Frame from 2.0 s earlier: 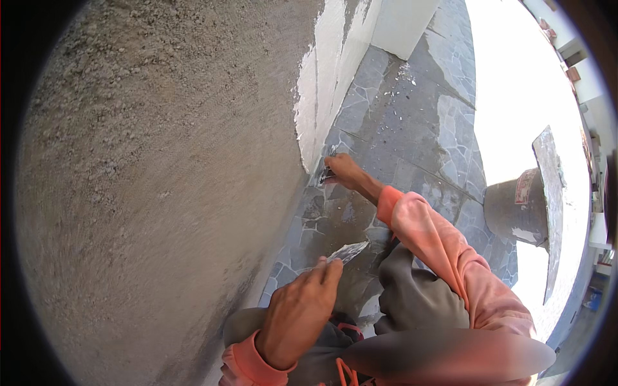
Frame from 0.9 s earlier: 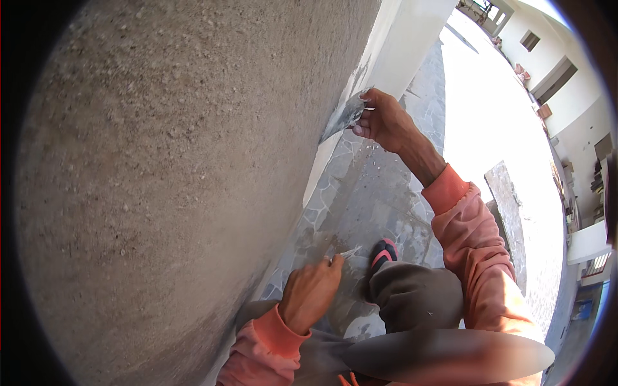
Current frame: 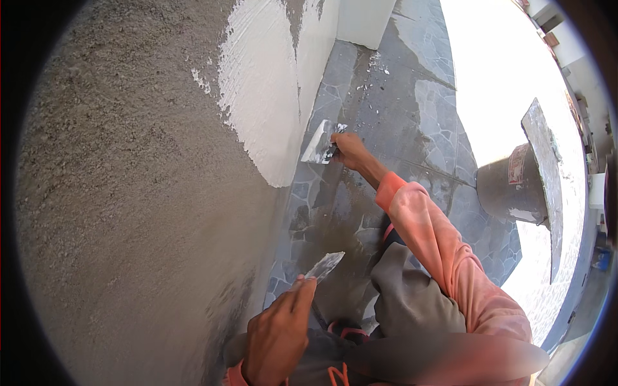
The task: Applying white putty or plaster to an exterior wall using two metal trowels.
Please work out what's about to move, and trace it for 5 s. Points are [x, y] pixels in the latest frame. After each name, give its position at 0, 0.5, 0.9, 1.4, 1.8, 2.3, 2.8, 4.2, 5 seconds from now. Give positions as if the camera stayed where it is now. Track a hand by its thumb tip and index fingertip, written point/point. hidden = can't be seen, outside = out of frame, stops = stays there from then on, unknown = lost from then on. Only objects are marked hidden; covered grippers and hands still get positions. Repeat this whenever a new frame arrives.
square dark metal putty blade: [323, 143] [313, 148] [307, 147] [298, 98] outside [311, 167] [299, 175] [398, 31] [402, 359]
gray metal putty blade with rounded corner: [323, 267] [326, 260] [329, 262] [330, 265] [331, 271] [326, 268] [327, 267] [320, 271] [314, 223]
left hand: [297, 309]/[314, 283] [298, 302]/[314, 278] [301, 305]/[319, 278] [300, 309]/[314, 281] [299, 312]/[317, 285] [294, 312]/[311, 282] [296, 312]/[314, 281] [290, 296]/[290, 264] [256, 250]/[345, 211]
right hand: [329, 137]/[325, 139] [317, 141]/[313, 145] [304, 134]/[302, 140] [304, 76]/[303, 88] outside [316, 161]/[313, 166] [299, 164]/[296, 169] [468, 41]/[453, 27] [437, 365]/outside

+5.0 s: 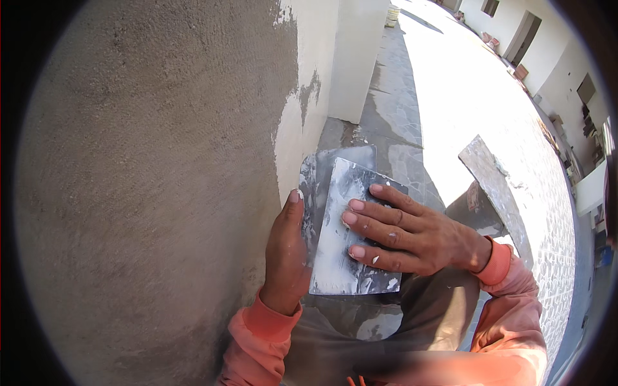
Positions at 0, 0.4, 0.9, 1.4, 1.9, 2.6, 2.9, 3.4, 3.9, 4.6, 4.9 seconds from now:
square dark metal putty blade: [355, 230] [365, 217] [398, 184] [387, 211] [403, 204] [354, 154] [326, 182] [308, 174] [306, 123] [311, 195] [307, 187]
gray metal putty blade with rounded corner: [317, 188] [324, 196] [323, 202] [324, 189] [379, 194] [372, 208] [367, 209] [367, 209] [367, 212] stops
left hand: [295, 196]/[328, 187] [308, 198]/[329, 194] [285, 197]/[305, 188] [310, 217]/[298, 196] [361, 233]/[368, 209] [358, 238]/[358, 215] [351, 240]/[355, 216] [350, 241]/[352, 217] [354, 238]/[354, 216] [350, 242]/[352, 221] [349, 240]/[349, 221]
right hand: [384, 255]/[355, 246] [383, 234]/[364, 228] [417, 194]/[397, 181] [402, 208]/[394, 212] [410, 192]/[410, 193] [362, 148]/[362, 148] [331, 177]/[329, 177] [311, 164]/[306, 169] [311, 107]/[309, 116] [312, 186]/[311, 189] [307, 178]/[305, 182]

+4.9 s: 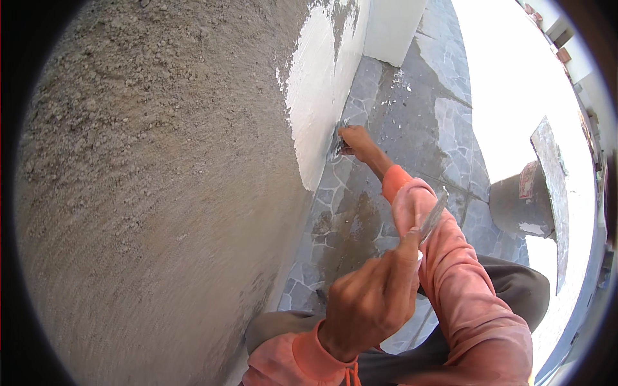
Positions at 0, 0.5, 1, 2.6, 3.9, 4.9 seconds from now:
square dark metal putty blade: [337, 141] [340, 111] [345, 59] [329, 117] [589, 274] [575, 211]
gray metal putty blade with rounded corner: [433, 218] [437, 222] [444, 229] [437, 229] [386, 221] [374, 198]
left hand: [403, 260]/[410, 232] [407, 264]/[417, 235] [410, 269]/[420, 241] [412, 263]/[420, 236] [337, 212]/[366, 192] [347, 188]/[361, 177]
right hand: [337, 130]/[335, 135] [344, 98]/[341, 105] [351, 51]/[350, 59] [337, 102]/[333, 110] unknown

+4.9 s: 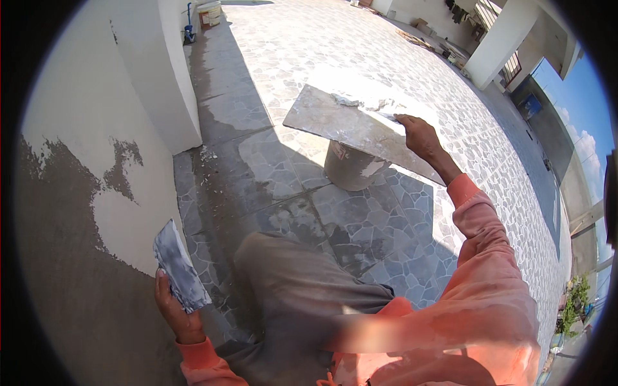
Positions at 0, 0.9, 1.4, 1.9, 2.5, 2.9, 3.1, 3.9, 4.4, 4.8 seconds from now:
square dark metal putty blade: [388, 120] [402, 117] [396, 119] [394, 132] [223, 267] [222, 238] [228, 194] [219, 231] [258, 246] [224, 270]
gray metal putty blade with rounded corner: [181, 267] [188, 268] [196, 265] [200, 261] [197, 230] [194, 258] [188, 263] [219, 283] [144, 278] [169, 264]
left hand: [160, 272]/[166, 261] [168, 270]/[175, 260] [171, 267]/[179, 259] [178, 265]/[186, 255] [196, 253]/[207, 236] [174, 265]/[182, 246] [163, 272]/[171, 251] [190, 277]/[200, 262] [127, 301]/[130, 284] [174, 304]/[157, 292]
right hand: [408, 128]/[397, 117] [418, 118]/[407, 115] [406, 118]/[397, 114] [400, 128]/[402, 131] [261, 271]/[227, 271] [256, 252]/[225, 252] [252, 202]/[225, 199] [204, 192]/[209, 209] [254, 221]/[254, 232] [233, 251]/[229, 255]

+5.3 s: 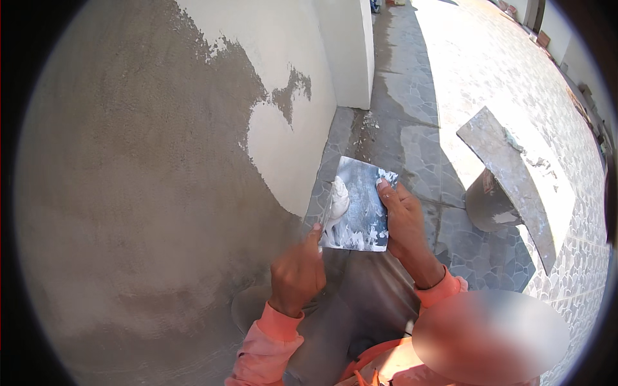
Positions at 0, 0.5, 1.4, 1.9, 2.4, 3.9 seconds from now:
square dark metal putty blade: [359, 206] [341, 130] [311, 95] [303, 60] [328, 110] [309, 90]
gray metal putty blade with rounded corner: [325, 212] [280, 232] [273, 233] stops
left hand: [314, 249]/[314, 230] [262, 242]/[263, 232] [255, 249]/[256, 240] [260, 252]/[258, 239] [259, 249]/[258, 237] [259, 247]/[257, 236]
right hand: [383, 181]/[369, 187] [352, 125]/[346, 120] [311, 80]/[312, 84] [305, 50]/[307, 53] [327, 104]/[325, 106] [310, 91]/[312, 90]

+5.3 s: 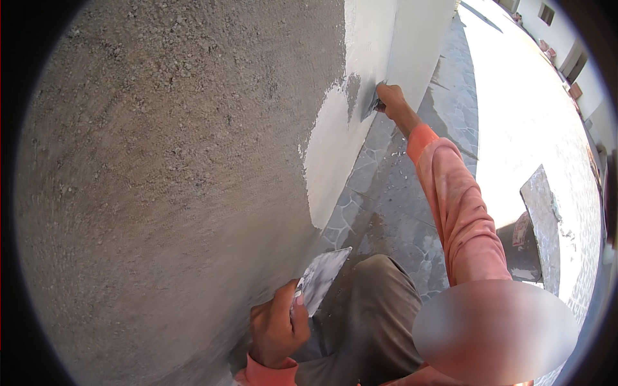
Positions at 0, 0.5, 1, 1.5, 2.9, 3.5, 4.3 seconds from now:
square dark metal putty blade: [372, 100] [370, 56] [391, 36] [373, 304] [401, 252] [408, 105] [372, 85]
gray metal putty blade with rounded corner: [321, 280] [324, 280] [313, 283] [313, 214] [377, 238] [247, 308] [242, 310]
left hand: [297, 298]/[297, 283] [298, 298]/[298, 283] [281, 284]/[290, 279] [292, 256]/[319, 244] [341, 288]/[356, 269] [227, 345]/[210, 327] [220, 348]/[201, 334]
right hand: [377, 87]/[372, 91] [372, 39]/[372, 45] [408, 28]/[404, 33] [402, 317]/[381, 318] [418, 252]/[408, 233] [416, 103]/[410, 97] [379, 89]/[379, 84]

